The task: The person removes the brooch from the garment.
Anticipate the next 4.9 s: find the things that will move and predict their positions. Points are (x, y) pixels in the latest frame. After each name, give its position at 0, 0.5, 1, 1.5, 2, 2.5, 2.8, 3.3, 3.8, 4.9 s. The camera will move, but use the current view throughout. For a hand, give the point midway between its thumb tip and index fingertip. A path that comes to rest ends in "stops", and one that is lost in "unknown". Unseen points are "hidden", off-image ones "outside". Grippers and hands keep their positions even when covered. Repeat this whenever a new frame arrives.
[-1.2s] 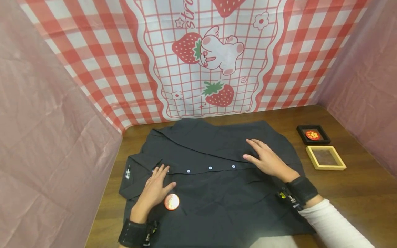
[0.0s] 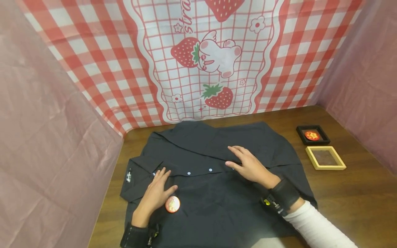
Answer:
left hand: (178, 178) (178, 178) (178, 178) (177, 178) (177, 179) (177, 181) (175, 182) (177, 185) (176, 191) (176, 200)
right hand: (230, 155) (220, 159) (212, 162) (206, 167) (201, 170) (198, 173) (193, 177) (189, 185) (184, 194) (181, 205)

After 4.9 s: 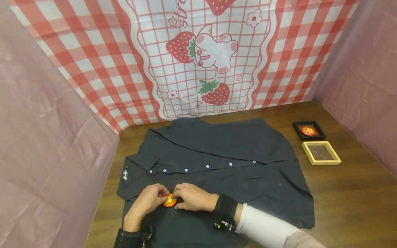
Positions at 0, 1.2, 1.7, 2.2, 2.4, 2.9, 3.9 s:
round red-orange pin brooch: (169, 200) (169, 194) (170, 192) (170, 193) (170, 193) (170, 194) (175, 187)
right hand: (178, 203) (176, 194) (175, 194) (178, 197) (178, 197) (177, 196) (181, 188)

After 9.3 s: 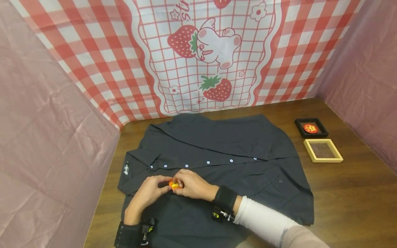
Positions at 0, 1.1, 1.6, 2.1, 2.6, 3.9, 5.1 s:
round red-orange pin brooch: (176, 185) (182, 182) (186, 178) (188, 174) (190, 172) (197, 168) (207, 165)
left hand: (176, 183) (178, 177) (178, 176) (176, 172) stops
right hand: (178, 187) (184, 184) (187, 180) (190, 177) (191, 175) (197, 169) (206, 166)

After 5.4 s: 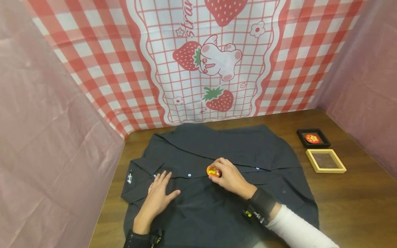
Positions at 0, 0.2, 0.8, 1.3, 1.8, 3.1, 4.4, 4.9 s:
round red-orange pin brooch: (213, 172) (215, 171) (222, 169) (227, 168) (232, 167) (255, 164) (279, 161) (289, 159)
right hand: (213, 172) (215, 172) (221, 170) (225, 170) (231, 167) (253, 165) (278, 161) (287, 158)

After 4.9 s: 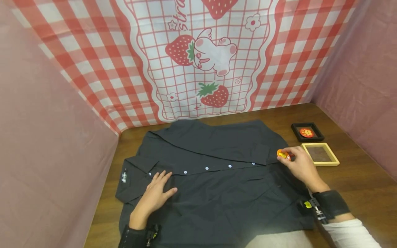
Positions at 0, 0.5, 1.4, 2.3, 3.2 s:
round red-orange pin brooch: (284, 155) (291, 152) (305, 151) (317, 152) (317, 154)
right hand: (283, 154) (289, 152) (302, 151) (314, 152) (317, 154)

